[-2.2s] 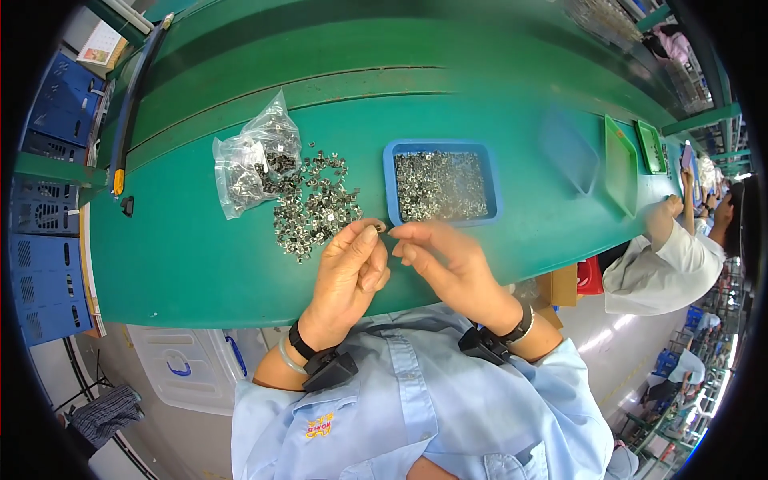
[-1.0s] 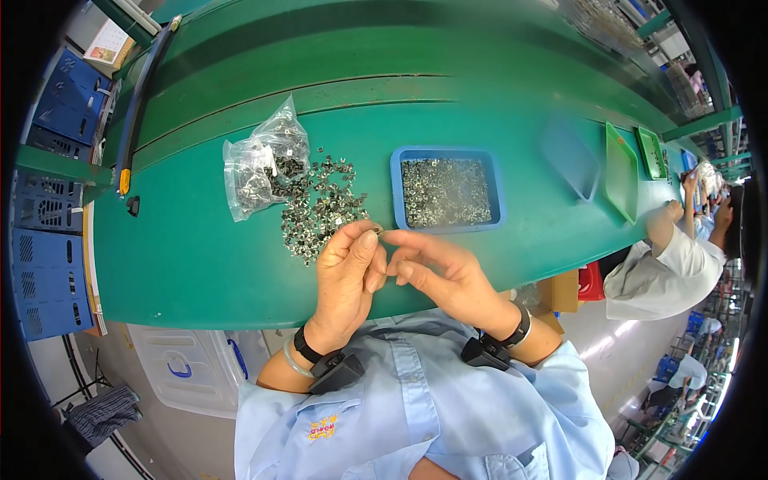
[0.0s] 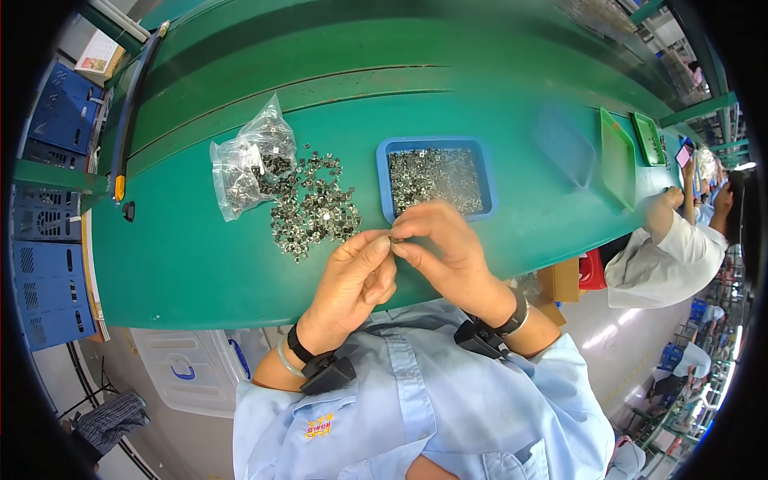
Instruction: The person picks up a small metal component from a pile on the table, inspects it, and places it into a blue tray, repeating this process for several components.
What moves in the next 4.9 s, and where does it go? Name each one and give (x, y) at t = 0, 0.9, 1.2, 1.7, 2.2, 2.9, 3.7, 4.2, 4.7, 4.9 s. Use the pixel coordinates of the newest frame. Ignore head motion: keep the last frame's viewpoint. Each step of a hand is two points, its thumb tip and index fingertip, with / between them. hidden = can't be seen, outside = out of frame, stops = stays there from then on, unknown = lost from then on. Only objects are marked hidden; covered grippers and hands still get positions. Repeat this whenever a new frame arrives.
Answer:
left hand: (377, 240)/(398, 238) (384, 242)/(397, 242) (381, 240)/(397, 242) (381, 245)/(395, 247) (390, 236)/(401, 240) (351, 206)/(405, 200) (380, 247)/(400, 255) (387, 247)/(395, 258) (381, 251)/(392, 259) (378, 248)/(389, 257)
right hand: (397, 252)/(399, 234) (403, 254)/(404, 238) (404, 252)/(405, 237) (402, 254)/(404, 242) (406, 249)/(408, 232) (398, 254)/(394, 238) (411, 260)/(411, 245) (405, 260)/(410, 247) (402, 256)/(402, 245) (398, 258)/(400, 249)

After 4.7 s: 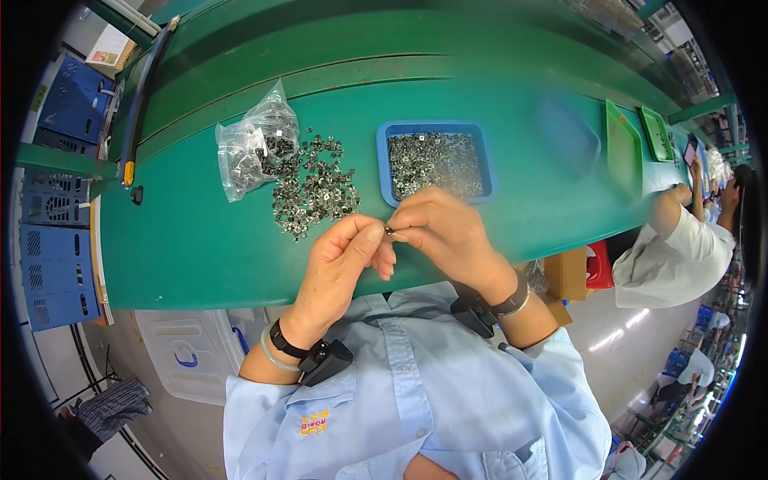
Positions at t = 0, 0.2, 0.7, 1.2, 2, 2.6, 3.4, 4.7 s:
left hand: (377, 229)/(388, 238) (374, 226)/(386, 236) (369, 228)/(382, 234) (373, 231)/(380, 237) (380, 230)/(387, 237) (376, 239)/(382, 242) (381, 230)/(385, 240) (344, 241)/(356, 236)
right hand: (399, 236)/(398, 224) (394, 236)/(396, 227) (395, 238)/(394, 225) (393, 241)/(393, 229) (401, 241)/(403, 230) (398, 249)/(399, 239) (399, 243)/(399, 235) (397, 165)/(391, 155)

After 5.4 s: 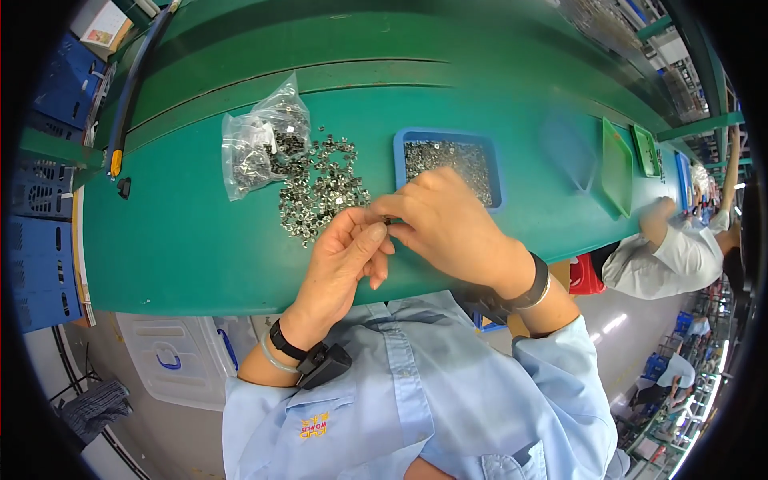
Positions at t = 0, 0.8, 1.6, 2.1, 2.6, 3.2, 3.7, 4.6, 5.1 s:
small metal component: (389, 222) (399, 237) (404, 243) (406, 239) (411, 250) (413, 252) (416, 250) (423, 244) hidden
left hand: (375, 225)/(386, 223) (387, 232)/(396, 236) (394, 237)/(398, 245) (396, 233)/(399, 243) (395, 244)/(403, 248) (400, 243)/(399, 249) (405, 236)/(406, 250) (409, 240)/(416, 245) (355, 254)/(366, 251)
right hand: (396, 233)/(384, 216) (409, 244)/(412, 231) (409, 252)/(414, 241) (413, 245)/(416, 234) (417, 255)/(419, 245) (416, 255)/(418, 247) (419, 256)/(424, 247) (431, 245)/(439, 237) (399, 206)/(393, 197)

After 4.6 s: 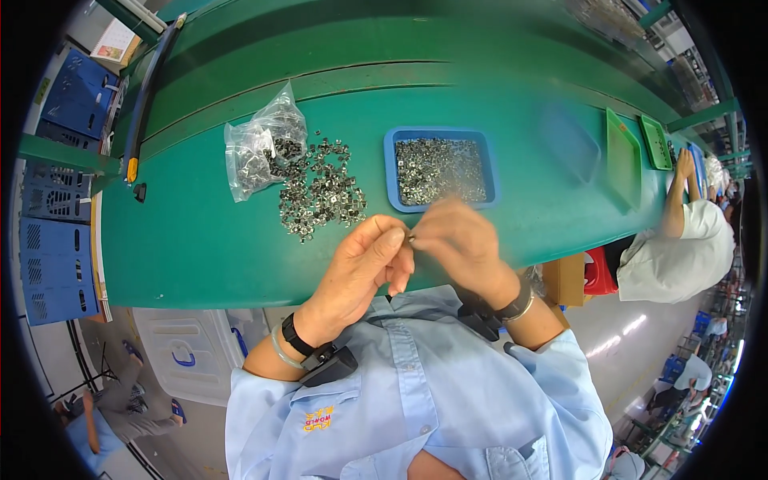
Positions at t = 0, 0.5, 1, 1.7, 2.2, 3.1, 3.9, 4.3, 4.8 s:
small metal component: hidden hidden hidden hidden hidden (381, 224) (391, 232) (396, 232) (401, 237)
left hand: (394, 233)/(402, 239) (347, 249)/(359, 246) (347, 231)/(361, 229) (348, 214)/(354, 207) (326, 215)/(333, 204) (366, 223)/(379, 223) (377, 230)/(388, 234) (382, 227)/(393, 234) (391, 232)/(393, 238)
right hand: (419, 238)/(425, 231) (392, 202)/(385, 194) (379, 207)/(374, 198) (392, 201)/(384, 191) (375, 190)/(369, 180) (390, 234)/(389, 218) (400, 239)/(402, 229) (407, 238)/(411, 227) (406, 242)/(408, 234)

